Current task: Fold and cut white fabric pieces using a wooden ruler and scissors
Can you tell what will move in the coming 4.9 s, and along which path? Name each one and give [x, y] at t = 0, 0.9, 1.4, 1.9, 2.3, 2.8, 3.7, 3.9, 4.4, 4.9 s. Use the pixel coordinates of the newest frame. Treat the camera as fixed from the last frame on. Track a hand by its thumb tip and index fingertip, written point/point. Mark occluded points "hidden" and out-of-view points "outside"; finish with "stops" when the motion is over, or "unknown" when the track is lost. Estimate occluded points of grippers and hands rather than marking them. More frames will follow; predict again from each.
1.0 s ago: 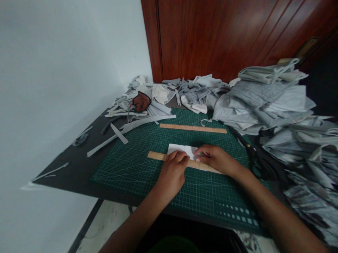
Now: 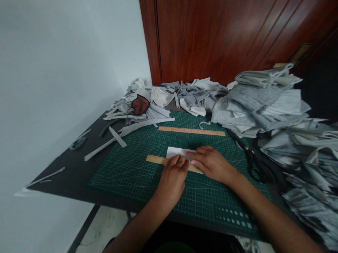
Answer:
pink tailor's chalk: hidden hidden hidden hidden [210, 150] [205, 152] [203, 152] [202, 151] [207, 142] [205, 147]
left hand: [181, 170]/[191, 164] [187, 171]/[189, 162] [185, 171]/[190, 162] [187, 169]/[190, 161] [188, 169]/[191, 162] [188, 169]/[190, 161] [186, 167]/[189, 161] stops
right hand: [191, 162]/[185, 154] [193, 172]/[188, 158] [199, 169]/[193, 162] [211, 175]/[209, 171] [207, 153]/[203, 151] [204, 155]/[202, 151] [201, 154]/[201, 156] [202, 153]/[201, 156] [206, 143]/[203, 145] [203, 146]/[202, 147]

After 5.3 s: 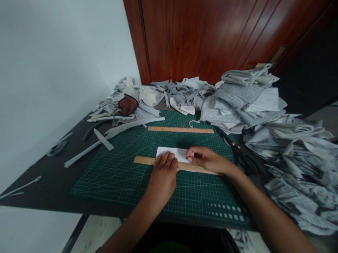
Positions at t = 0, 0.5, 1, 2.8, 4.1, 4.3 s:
wide wooden ruler: [178, 165] [178, 165] [178, 166] hidden [189, 180] [190, 178]
pink tailor's chalk: [190, 158] [191, 163] [192, 163] hidden outside outside
left hand: [176, 167]/[181, 161] [166, 168]/[182, 162] [167, 166]/[180, 165] [170, 163]/[175, 167] [171, 164]/[192, 156] [172, 162]/[191, 156]
right hand: [186, 160]/[190, 163] [188, 174]/[190, 169] [189, 171]/[191, 168] unknown

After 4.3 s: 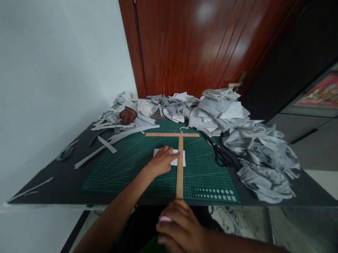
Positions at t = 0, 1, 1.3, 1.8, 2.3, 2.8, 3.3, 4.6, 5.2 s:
pink tailor's chalk: [165, 220] hidden hidden [187, 157] [189, 145] stops
left hand: [166, 161]/[182, 155] [180, 168]/[183, 156] stops
right hand: [160, 237]/[156, 227] [183, 164]/[183, 157] [183, 164]/[183, 156] [185, 158]/[185, 155] [187, 143]/[185, 145] [186, 144]/[185, 145] [187, 144]/[186, 146] [188, 142]/[186, 144] [186, 145]/[186, 144]

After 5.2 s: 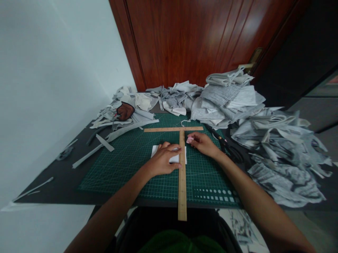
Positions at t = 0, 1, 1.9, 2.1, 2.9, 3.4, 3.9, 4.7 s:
pink tailor's chalk: [190, 141] [187, 145] [187, 145] [187, 146] [188, 144] [188, 143] [186, 146] [186, 146]
left hand: [181, 167]/[184, 152] [181, 168]/[186, 152] [181, 167]/[186, 152] [181, 167]/[186, 151] [184, 175]/[185, 153] stops
right hand: [187, 141]/[187, 139] [188, 143]/[185, 147] [187, 142]/[186, 147] [187, 142]/[187, 147] [188, 141]/[187, 146] [188, 141]/[187, 145] [187, 143]/[186, 148] [186, 144]/[184, 147]

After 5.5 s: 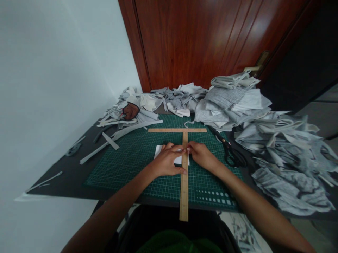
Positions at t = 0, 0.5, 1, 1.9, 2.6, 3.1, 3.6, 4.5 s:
wide wooden ruler: [185, 171] [184, 171] [185, 171] [185, 171] [185, 171] [178, 173] [157, 172] [154, 173]
pink tailor's chalk: [189, 150] [188, 158] [191, 169] [192, 158] [192, 158] [193, 160] [193, 160] [172, 167]
left hand: [187, 177]/[189, 153] [186, 176]/[187, 157] [187, 177]/[187, 158] [187, 176]/[188, 155] [187, 176]/[191, 159] [179, 176]/[182, 167] [161, 174]/[164, 169] [160, 180]/[160, 162]
right hand: [188, 149]/[187, 153] [188, 156]/[187, 160] [190, 167]/[189, 170] [191, 155]/[190, 160] [191, 157]/[191, 162] [192, 158]/[190, 161] [193, 158]/[191, 162] [172, 167]/[173, 169]

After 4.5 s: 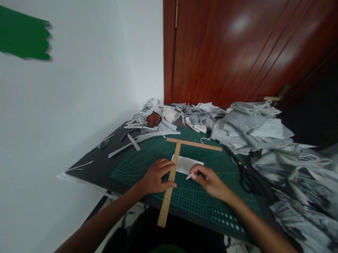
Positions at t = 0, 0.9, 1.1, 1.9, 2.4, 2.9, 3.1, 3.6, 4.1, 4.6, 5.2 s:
pink tailor's chalk: [190, 176] [167, 159] [169, 162] [168, 162] [171, 168] stops
left hand: [177, 186]/[178, 169] [166, 156]/[169, 159] [168, 158]/[171, 160] [166, 160]/[169, 164] [170, 165]/[173, 166] stops
right hand: [190, 175]/[191, 179] [183, 150]/[180, 151] [187, 158]/[184, 156] [178, 164]/[176, 160] [177, 168]/[175, 165] stops

